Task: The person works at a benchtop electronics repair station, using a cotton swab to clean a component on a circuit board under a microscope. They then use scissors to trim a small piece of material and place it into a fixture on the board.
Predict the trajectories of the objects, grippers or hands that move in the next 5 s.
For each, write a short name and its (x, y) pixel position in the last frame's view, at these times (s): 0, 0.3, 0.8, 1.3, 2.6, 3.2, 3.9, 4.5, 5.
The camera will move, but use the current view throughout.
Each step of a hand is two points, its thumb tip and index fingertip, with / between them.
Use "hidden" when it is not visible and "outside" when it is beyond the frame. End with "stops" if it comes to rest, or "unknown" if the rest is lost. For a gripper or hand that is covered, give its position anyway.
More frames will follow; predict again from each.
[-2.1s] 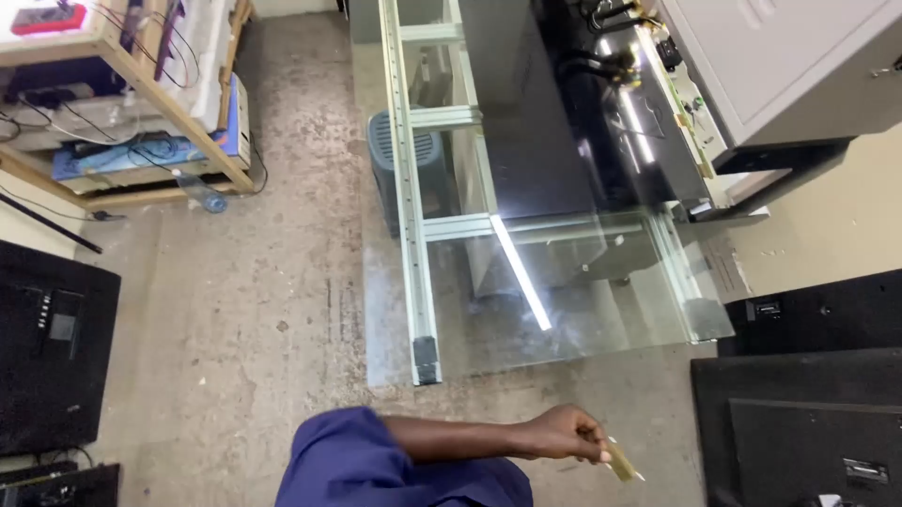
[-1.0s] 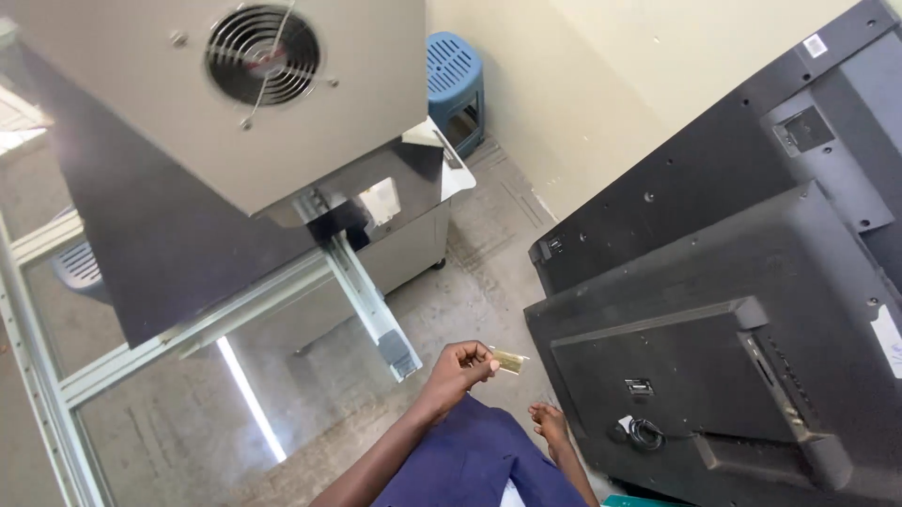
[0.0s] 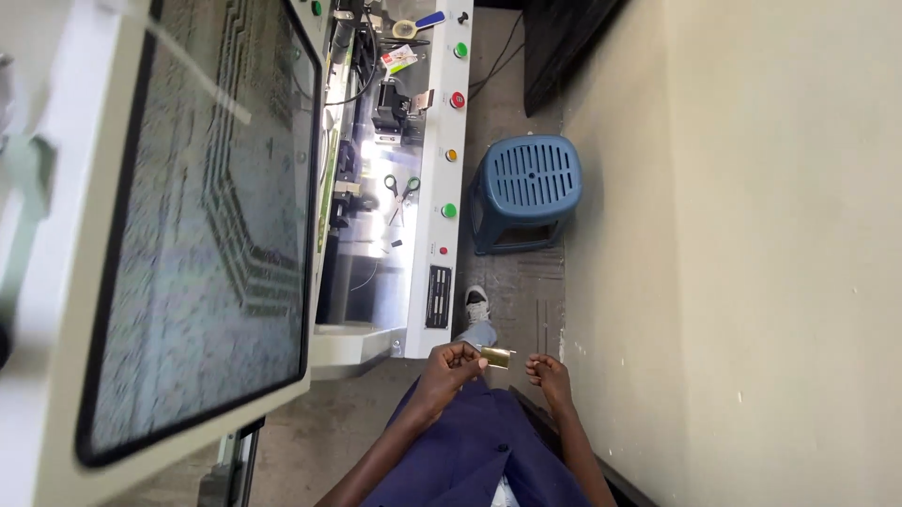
gold flexible film chip: (496, 358) (490, 254) (433, 216) (433, 144) (466, 143) (421, 175) (401, 180) stops
cotton swab: hidden hidden (498, 133) (414, 35) outside outside outside (340, 98) (336, 92)
left hand: (487, 362)/(482, 365) (484, 258)/(482, 269) (432, 219)/(431, 228) (429, 142)/(432, 153) (465, 142)/(465, 147) (425, 175)/(424, 179) (407, 183)/(407, 188) stops
right hand: (535, 365)/(528, 361) (542, 293)/(535, 296) (508, 129)/(500, 132) (427, 41)/(418, 40) outside outside outside (347, 89)/(344, 96) (347, 84)/(350, 91)

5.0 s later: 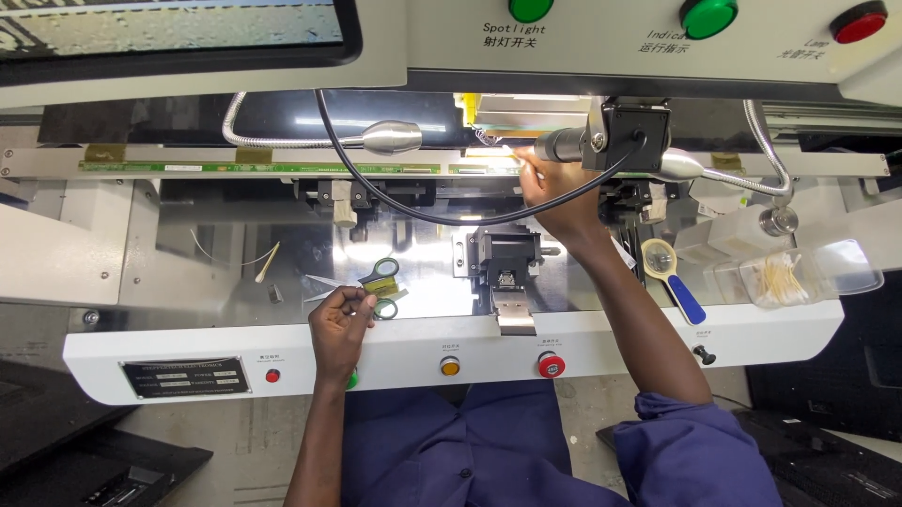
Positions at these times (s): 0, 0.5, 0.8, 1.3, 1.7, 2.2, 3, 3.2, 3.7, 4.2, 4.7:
cotton swab: (512, 152) (520, 155) (523, 154) (505, 150) (509, 150) (513, 150) (519, 150) (506, 148) (489, 148) (701, 222) (793, 225)
right hand: (530, 168)/(519, 177) (530, 169)/(520, 169) (540, 168)/(533, 177) (526, 167)/(525, 185) (556, 170)/(558, 187) (564, 170)/(565, 175) (545, 170)/(540, 168) (536, 170)/(528, 166) (517, 164)/(505, 161) (717, 232)/(707, 218) (807, 242)/(799, 224)

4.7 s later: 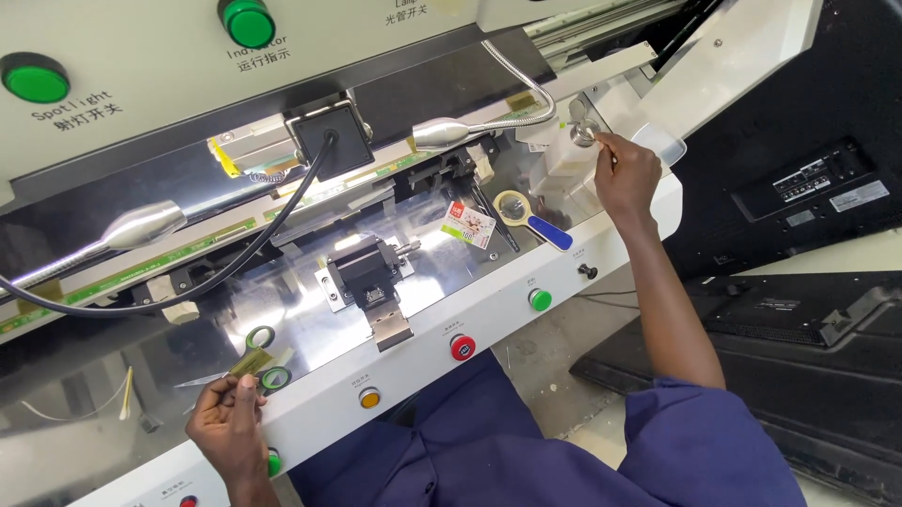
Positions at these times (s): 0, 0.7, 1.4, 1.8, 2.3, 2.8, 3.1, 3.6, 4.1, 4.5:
cotton swab: (592, 137) (590, 136) (314, 185) (300, 187) (303, 183) (340, 175) (359, 175) (331, 171) (294, 191) (292, 190)
right hand: (608, 146)/(596, 134) (602, 146)/(597, 134) (329, 185)/(315, 186) (320, 186)/(306, 188) (324, 189)/(311, 197) (352, 179)/(360, 196) (370, 179)/(382, 198) (348, 182)/(348, 193) (311, 191)/(303, 192) (316, 193)/(300, 189)

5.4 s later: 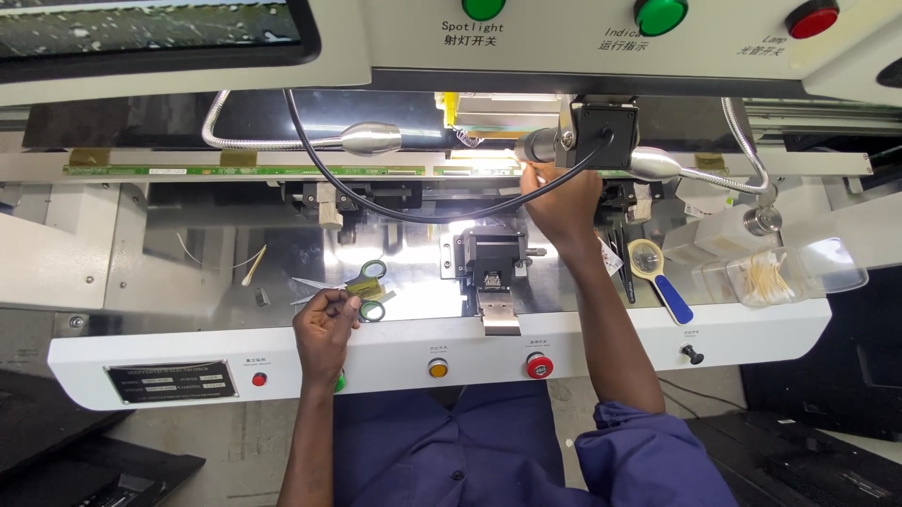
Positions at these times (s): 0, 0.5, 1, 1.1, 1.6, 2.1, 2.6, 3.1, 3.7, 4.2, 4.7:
gold flexible film chip: (365, 289) (365, 289) (366, 291) (365, 287) (354, 283) (348, 282) (367, 283) stops
cotton swab: (521, 162) (523, 164) (527, 166) (527, 163) (573, 186) (620, 288) (580, 314) (564, 320) (595, 282) hidden hidden
left hand: (358, 298)/(356, 300) (358, 297)/(357, 299) (359, 298)/(357, 301) (358, 300)/(355, 300) (347, 292)/(343, 294) (342, 293)/(338, 293) (361, 297)/(359, 299) (355, 299)/(352, 305) stops
right hand: (535, 174)/(526, 176) (547, 173)/(549, 161) (548, 159)/(557, 134) (542, 150)/(553, 130) (574, 185)/(563, 187) (611, 285)/(602, 277) (594, 326)/(585, 317) (573, 326)/(565, 318) (603, 286)/(595, 283) (596, 282)/(621, 253) (601, 273)/(626, 255)

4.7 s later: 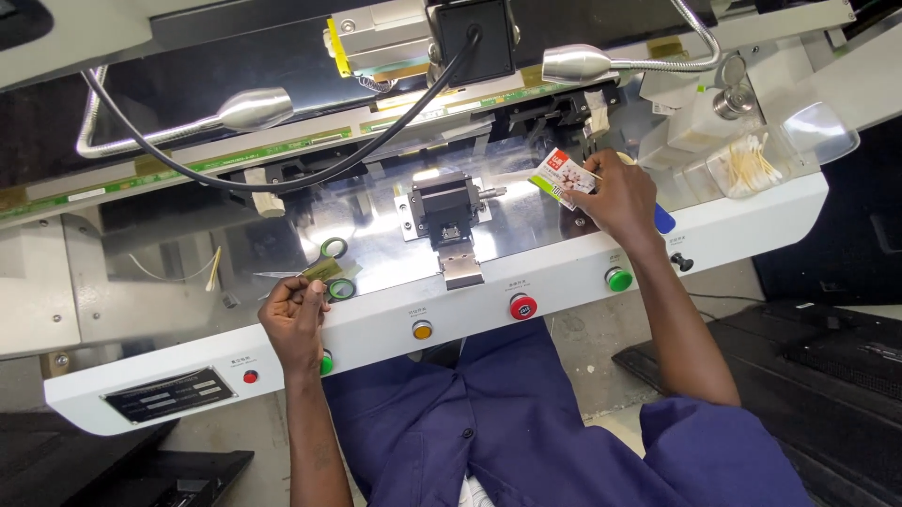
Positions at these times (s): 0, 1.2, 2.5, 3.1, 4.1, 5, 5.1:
cotton swab: hidden (459, 158) (452, 134) (467, 145) (460, 145) (556, 192) (569, 187)
small red, white and green card: (562, 177) (451, 107) (427, 95) (443, 101) (428, 108) (510, 146) (530, 161)
right hand: (567, 198)/(589, 172) (450, 116)/(439, 121) (447, 116)/(450, 115) (467, 122)/(465, 121) (456, 128)/(450, 114) (538, 162)/(538, 163) (561, 173)/(561, 166)

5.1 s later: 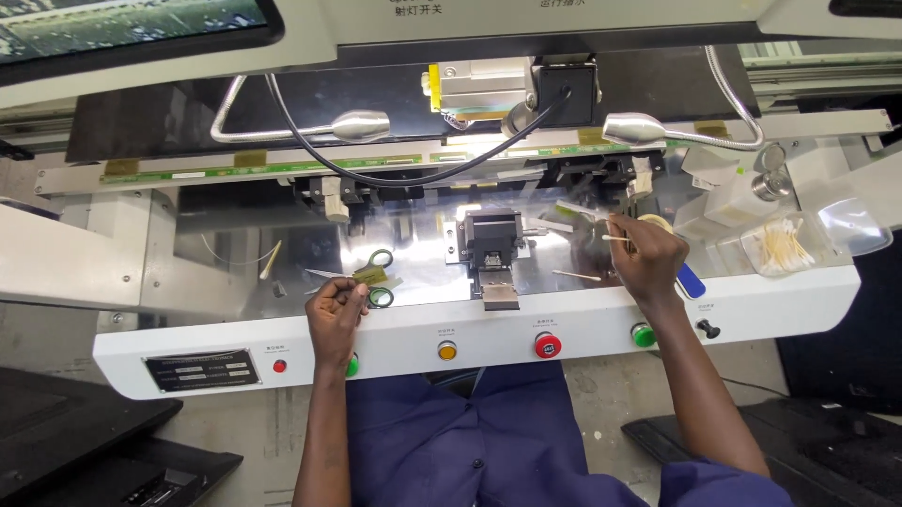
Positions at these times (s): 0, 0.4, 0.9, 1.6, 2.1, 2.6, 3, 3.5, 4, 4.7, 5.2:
cotton swab: (616, 238) (795, 197) (783, 194) (532, 150) (498, 135) (493, 134) (513, 134) (502, 131) (503, 133) (503, 135) (483, 137)
small red, white and green card: (581, 210) (604, 211) stops
right hand: (609, 224)/(611, 217) (797, 218)/(798, 205) (799, 209)/(791, 194) (533, 155)/(539, 164) (505, 138)/(509, 156) (504, 144)/(504, 133) (510, 144)/(509, 130) (528, 136)/(530, 121) (544, 126)/(541, 120) (538, 152)/(536, 152) (506, 154)/(506, 152)

